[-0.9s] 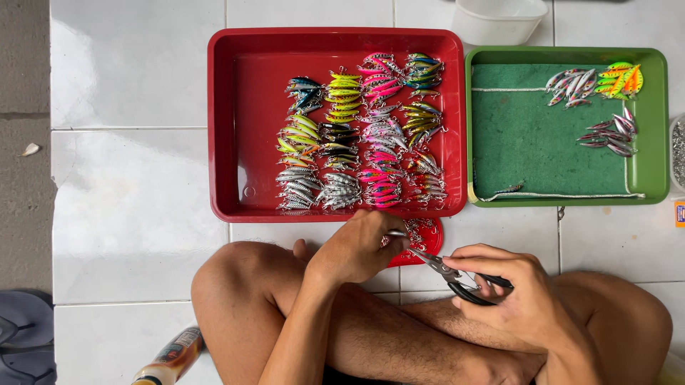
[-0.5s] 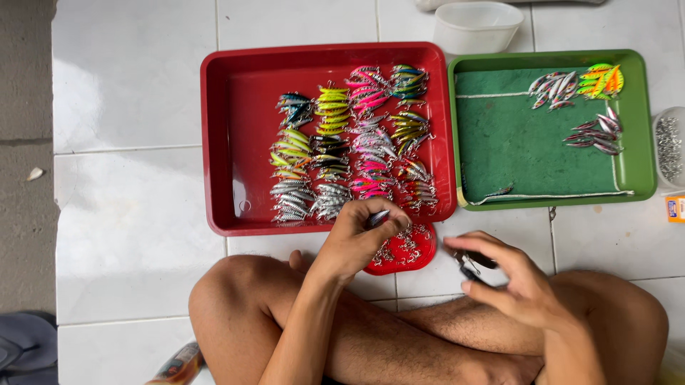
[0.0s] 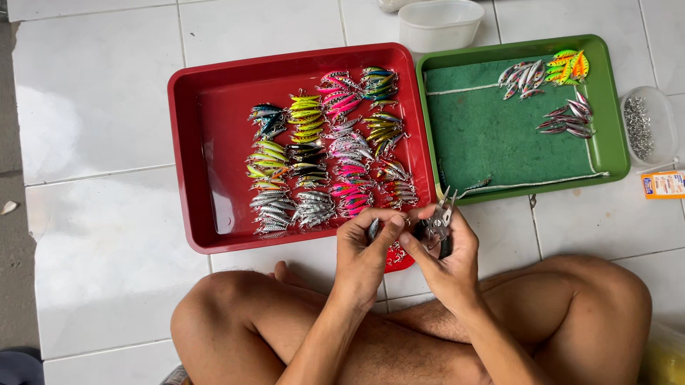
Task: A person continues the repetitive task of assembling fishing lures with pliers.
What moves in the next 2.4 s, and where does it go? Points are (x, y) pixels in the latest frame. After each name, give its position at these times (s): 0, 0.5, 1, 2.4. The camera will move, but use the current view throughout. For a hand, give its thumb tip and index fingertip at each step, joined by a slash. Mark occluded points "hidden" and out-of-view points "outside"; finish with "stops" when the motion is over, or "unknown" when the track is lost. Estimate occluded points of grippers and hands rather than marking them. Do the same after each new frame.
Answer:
black-handled metal pliers: (440, 225) (446, 222) (453, 240) (417, 262)
silver fishing lure: (374, 228) (385, 227) (386, 237) (377, 221)
small metal treble hook: (408, 222) (412, 222) (419, 245) hidden
left hand: (403, 215)/(405, 213) (406, 221)/(411, 224) (415, 239)/(418, 240) (404, 223)/(408, 218)
right hand: (407, 234)/(423, 218) (415, 228)/(427, 218) (429, 240)/(434, 236) (422, 249)/(403, 269)

